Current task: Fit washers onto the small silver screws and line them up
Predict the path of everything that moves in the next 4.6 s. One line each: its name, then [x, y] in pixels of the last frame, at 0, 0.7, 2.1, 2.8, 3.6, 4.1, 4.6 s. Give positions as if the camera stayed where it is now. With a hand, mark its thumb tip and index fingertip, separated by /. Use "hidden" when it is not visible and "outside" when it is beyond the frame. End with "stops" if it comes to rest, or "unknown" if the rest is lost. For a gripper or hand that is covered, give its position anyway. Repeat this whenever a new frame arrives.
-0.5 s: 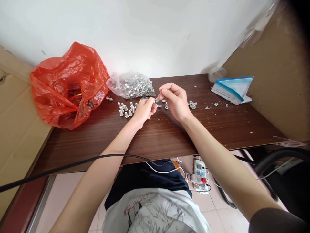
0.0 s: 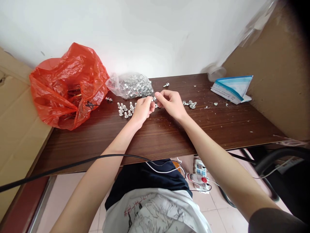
right hand: [154, 93]/[159, 104] [152, 97]/[156, 97] [152, 97]/[153, 98] [153, 95]/[154, 99] stops

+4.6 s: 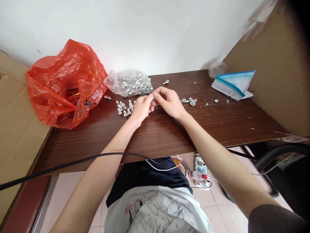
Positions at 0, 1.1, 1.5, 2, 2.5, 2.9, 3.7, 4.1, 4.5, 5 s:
small silver screw: [154, 98] [154, 98] [152, 97] [152, 96] [147, 97] [152, 97] [150, 98] [151, 99] [148, 97] [148, 98]
left hand: [153, 94]/[154, 104] [153, 95]/[154, 105] [151, 93]/[151, 103] [151, 94]/[150, 98] [153, 100]/[151, 97] [151, 95]/[150, 103] [150, 93]/[149, 98] [151, 94]/[150, 99] [155, 99]/[152, 99] [155, 101]/[152, 99]

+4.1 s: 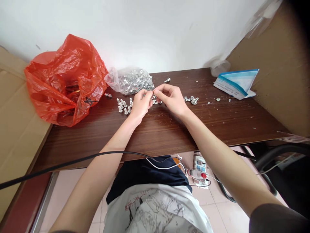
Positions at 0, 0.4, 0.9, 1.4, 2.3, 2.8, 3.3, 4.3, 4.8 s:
left hand: [152, 92]/[151, 97] [157, 96]/[154, 96] [156, 99]/[153, 97] [154, 98]/[154, 98] [153, 97]/[154, 95] [154, 95]/[154, 96] [151, 91]/[151, 105] [152, 87]/[151, 104] [153, 89]/[152, 101]

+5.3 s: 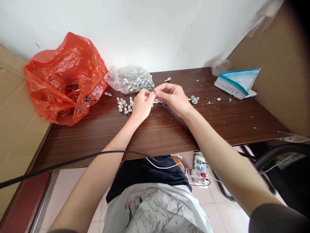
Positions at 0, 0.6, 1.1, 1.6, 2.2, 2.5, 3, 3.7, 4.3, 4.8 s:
left hand: [153, 93]/[151, 99] [150, 92]/[151, 102] [149, 92]/[151, 103] [154, 93]/[153, 105] [152, 93]/[152, 104] [150, 90]/[150, 101] [149, 87]/[149, 99] [150, 91]/[151, 101] [151, 93]/[153, 101] [149, 91]/[149, 99]
right hand: [153, 93]/[156, 91] [152, 94]/[154, 93] [154, 88]/[157, 100] [155, 89]/[159, 104] [153, 92]/[159, 99] [152, 92]/[154, 95] [153, 89]/[155, 92] stops

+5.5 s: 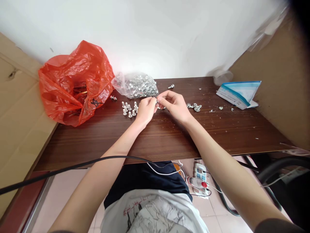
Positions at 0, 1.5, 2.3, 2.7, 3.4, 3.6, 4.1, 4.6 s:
right hand: [157, 98]/[159, 100] [159, 96]/[159, 97] [157, 100]/[162, 107] [159, 96]/[162, 104] [158, 98]/[159, 94] [157, 100]/[158, 102] [157, 99]/[157, 99] [160, 97]/[160, 97]

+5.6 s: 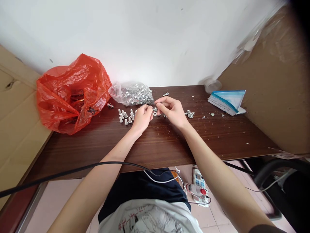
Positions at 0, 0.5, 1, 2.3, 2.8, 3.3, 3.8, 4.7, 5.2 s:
right hand: [156, 104]/[155, 104] [154, 106]/[154, 106] [151, 109]/[154, 112] [154, 106]/[156, 109] stops

